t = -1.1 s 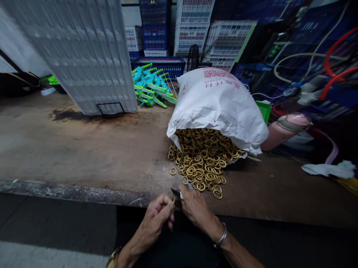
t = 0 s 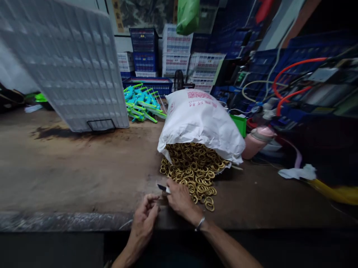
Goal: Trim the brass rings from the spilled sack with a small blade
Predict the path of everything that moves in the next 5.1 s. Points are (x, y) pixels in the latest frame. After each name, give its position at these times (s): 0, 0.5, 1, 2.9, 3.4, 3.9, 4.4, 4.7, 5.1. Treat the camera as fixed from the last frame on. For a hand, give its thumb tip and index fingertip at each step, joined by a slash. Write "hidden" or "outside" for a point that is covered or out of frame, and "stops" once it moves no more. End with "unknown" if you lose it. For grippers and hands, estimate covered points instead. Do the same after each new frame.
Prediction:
small blade with white-wrapped handle: (164, 188) (173, 193) (173, 192) (163, 208) (168, 203) (170, 196) (171, 196) (176, 193) (176, 196)
left hand: (160, 204)/(158, 200) (164, 206)/(165, 209) (163, 204)/(164, 214) unknown
right hand: (170, 192)/(166, 190) (164, 198)/(166, 206) (167, 197)/(169, 207) (172, 212)/(166, 201) (173, 208)/(170, 190) (173, 199)/(172, 185) (175, 199)/(173, 195) (170, 201)/(172, 202) (167, 198)/(169, 205)

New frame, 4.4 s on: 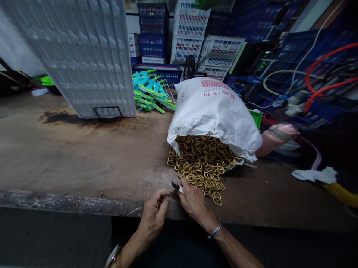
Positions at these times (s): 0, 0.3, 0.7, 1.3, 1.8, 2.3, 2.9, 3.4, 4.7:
small blade with white-wrapped handle: (178, 188) (185, 186) (185, 188) (186, 192) (176, 199) (175, 194) (191, 179) (190, 186) (179, 195)
brass ring: hidden (176, 197) (174, 195) (174, 196) (170, 193) (170, 199) (168, 207) hidden hidden
brass ring: hidden hidden hidden hidden hidden hidden hidden (180, 183) (173, 191)
left hand: (168, 200)/(171, 196) (175, 202)/(181, 195) (176, 199)/(177, 203) (174, 196)/(173, 203) (173, 194)/(171, 200) (172, 200)/(169, 212) (171, 198)/(172, 196) (178, 186)/(176, 184) (176, 191)/(173, 196)
right hand: (182, 191)/(180, 187) (178, 193)/(181, 194) (176, 190)/(177, 197) (179, 191)/(178, 197) (182, 202)/(174, 200) (186, 197)/(179, 194) (195, 181)/(191, 180) (182, 182)/(176, 182) (185, 199)/(176, 195)

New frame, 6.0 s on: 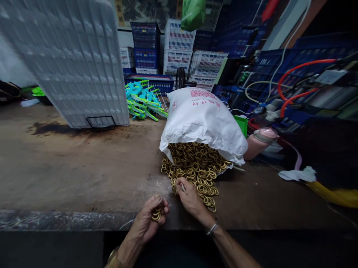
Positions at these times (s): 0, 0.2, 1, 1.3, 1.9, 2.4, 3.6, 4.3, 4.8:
small blade with white-wrapped handle: (183, 187) (183, 182) (177, 191) (182, 184) (178, 186) (172, 197) (174, 191) stops
brass ring: (175, 188) (174, 188) (169, 191) (171, 194) (169, 193) (167, 192) hidden hidden hidden
left hand: (162, 198)/(161, 202) (164, 191)/(162, 194) (170, 195)/(171, 198) (172, 192)/(171, 197) (171, 192)/(169, 203) (170, 191)/(167, 199) (162, 195)/(161, 200) (163, 200)/(161, 201) (166, 204)/(163, 204)
right hand: (177, 185)/(175, 187) (174, 183)/(175, 188) (169, 188)/(169, 194) (173, 184)/(175, 195) (170, 187)/(171, 196) (178, 202)/(170, 199) (167, 191)/(166, 197) (162, 197)/(161, 199) (166, 194)/(167, 202)

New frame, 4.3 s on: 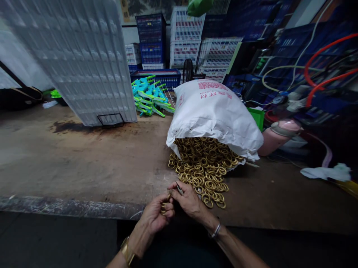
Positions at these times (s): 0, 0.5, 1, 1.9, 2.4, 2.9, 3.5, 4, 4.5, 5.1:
small blade with white-wrapped handle: (180, 189) (182, 188) (177, 202) (204, 184) (186, 191) (191, 183) (198, 182) (193, 184) (191, 186) (189, 192)
brass ring: hidden hidden hidden hidden hidden hidden (186, 187) (182, 190) (181, 192) (178, 191)
right hand: (169, 190)/(168, 193) (174, 188)/(174, 196) (184, 203)/(175, 200) (201, 183)/(197, 176) (192, 194)/(185, 182) (196, 188)/(187, 182) (188, 181)/(190, 190) (183, 184)/(185, 190) (182, 186)/(182, 194) (182, 191)/(177, 188)

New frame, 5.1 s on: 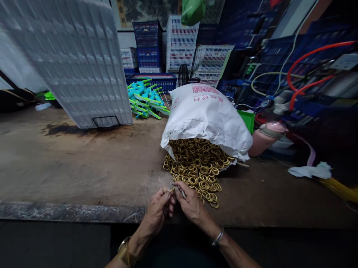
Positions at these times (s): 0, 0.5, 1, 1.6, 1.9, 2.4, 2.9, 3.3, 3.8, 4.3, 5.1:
small blade with white-wrapped handle: (182, 192) (184, 185) (180, 190) (183, 188) (175, 200) (174, 199) (172, 194) (177, 184) (184, 183) (182, 184) (175, 194)
brass ring: (172, 191) (174, 194) (171, 195) (170, 196) (168, 194) (168, 195) (172, 202) (163, 200) hidden hidden hidden
brass ring: hidden hidden hidden hidden hidden hidden hidden hidden (174, 180) (172, 190) (169, 189)
left hand: (170, 191)/(172, 196) (169, 197)/(171, 190) (170, 198)/(174, 200) (169, 196)/(170, 201) (167, 195)/(167, 201) (168, 196)/(167, 203) (170, 203)/(170, 211) (162, 196)/(163, 198) (165, 186)/(165, 187) (172, 188)/(172, 195) (169, 187)/(168, 195)
right hand: (176, 192)/(171, 189) (175, 190)/(175, 196) (172, 190)/(174, 198) (174, 189)/(175, 200) (180, 206)/(171, 203) (180, 204)/(172, 201) (179, 199)/(175, 197) (186, 188)/(181, 183) (179, 181)/(176, 184) (174, 184)/(175, 194) (182, 201)/(172, 196)

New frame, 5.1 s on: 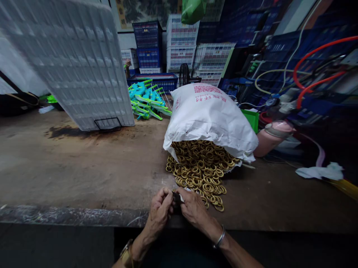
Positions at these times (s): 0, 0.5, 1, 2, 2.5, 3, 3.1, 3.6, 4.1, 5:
small blade with white-wrapped handle: (178, 197) (179, 191) (177, 185) (194, 184) (193, 184) (191, 185) (188, 190) (189, 192) (179, 199) (178, 183)
brass ring: (173, 193) (172, 201) (162, 208) hidden hidden hidden hidden hidden hidden hidden
brass ring: hidden hidden hidden (185, 182) (180, 189) (180, 194) (178, 194) (178, 196) (173, 194) (164, 207)
left hand: (173, 191)/(171, 199) (171, 200)/(171, 208) (165, 199)/(167, 197) (176, 190)/(176, 188) (181, 187)/(180, 190) (181, 196)/(182, 196) (180, 194)/(180, 198) (177, 196)/(177, 204) (176, 195)/(173, 202) (165, 200)/(166, 200)
right hand: (186, 204)/(175, 199) (187, 196)/(180, 190) (184, 189)/(180, 182) (188, 183)/(184, 180) (182, 185)/(181, 185) (181, 187)/(181, 193) (179, 189)/(180, 196) (182, 188)/(180, 196) (186, 203)/(177, 200) (184, 187)/(183, 175)

